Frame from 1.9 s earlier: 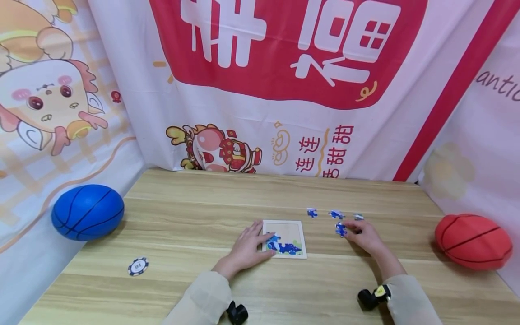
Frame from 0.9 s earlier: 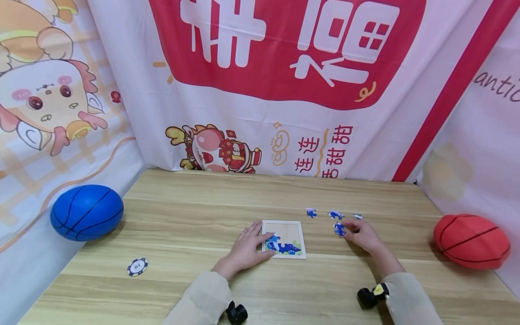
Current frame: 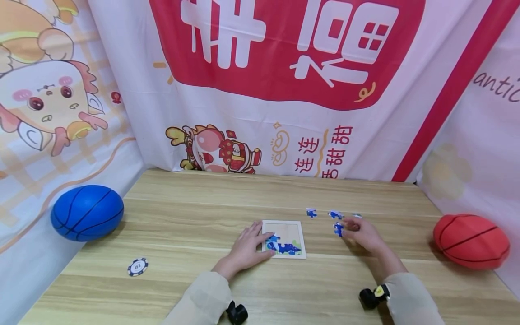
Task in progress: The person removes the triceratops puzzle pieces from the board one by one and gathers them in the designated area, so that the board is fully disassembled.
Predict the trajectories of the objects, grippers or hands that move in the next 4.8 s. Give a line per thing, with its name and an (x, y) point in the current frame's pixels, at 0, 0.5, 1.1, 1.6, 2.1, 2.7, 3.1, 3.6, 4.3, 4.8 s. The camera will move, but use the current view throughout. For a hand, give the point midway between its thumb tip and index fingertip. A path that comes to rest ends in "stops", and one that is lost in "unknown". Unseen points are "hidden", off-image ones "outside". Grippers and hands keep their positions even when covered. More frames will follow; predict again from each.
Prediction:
light blue puzzle piece: (273, 239) (273, 239) (273, 239) (272, 237) (273, 237) (274, 235) (295, 225) (318, 222) (317, 227) (315, 227)
right hand: (337, 225) (306, 221) (275, 234) (270, 237) (270, 236) (272, 233) (294, 225) (317, 221) (315, 225) (314, 226)

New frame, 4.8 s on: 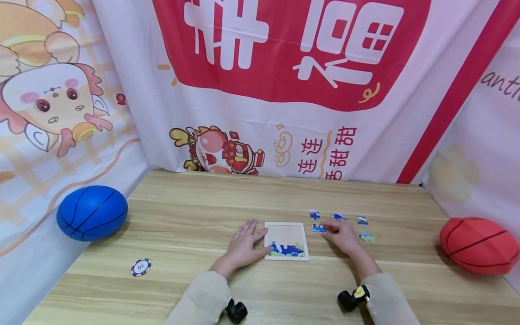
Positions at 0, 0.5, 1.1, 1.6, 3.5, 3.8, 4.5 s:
blue and green corner puzzle piece: (299, 250) (299, 250) (299, 250) (299, 250) (299, 248) (300, 248) (314, 242)
left hand: (265, 238) (265, 236) (277, 244) (279, 251) (279, 251) unknown
right hand: (317, 227) (317, 224) (301, 236) (296, 251) (294, 248) (295, 248) (312, 242)

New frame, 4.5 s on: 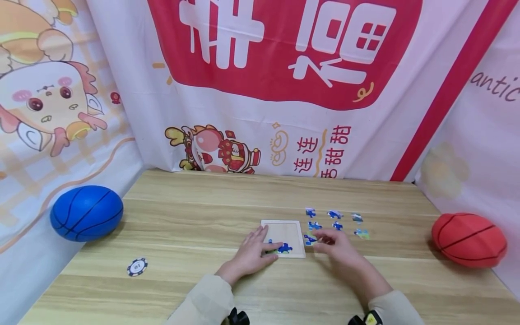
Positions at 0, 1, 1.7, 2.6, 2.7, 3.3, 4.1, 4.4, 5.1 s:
blue and green corner puzzle piece: (310, 239) (370, 246) (370, 252) stops
right hand: (308, 240) (368, 247) (369, 252) (368, 253) (367, 253) (368, 244) (295, 236) (281, 245) (280, 247)

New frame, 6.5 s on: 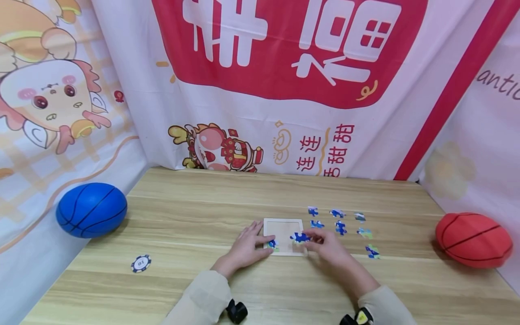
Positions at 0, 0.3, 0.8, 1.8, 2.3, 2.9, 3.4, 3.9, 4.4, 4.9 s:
blue edge puzzle piece: (300, 237) (317, 235) (347, 236) (347, 246) stops
right hand: (299, 238) (313, 235) (345, 236) (346, 246) (345, 245) (345, 238) (308, 232) (276, 239) (270, 245) (270, 245)

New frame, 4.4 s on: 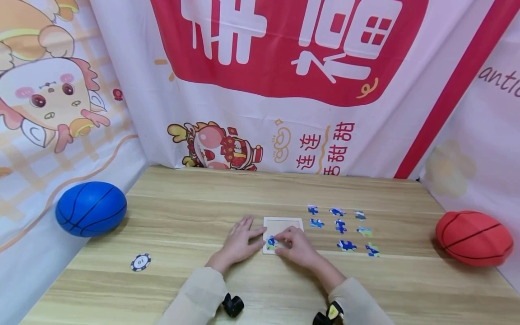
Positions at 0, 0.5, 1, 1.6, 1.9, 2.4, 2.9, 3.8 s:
green and blue corner puzzle piece: (271, 243) (272, 242) (272, 243) (281, 239) (298, 234) (320, 234) (322, 239) hidden
right hand: (270, 243) (270, 244) (269, 244) (278, 240) (294, 236) (317, 235) (320, 239) unknown

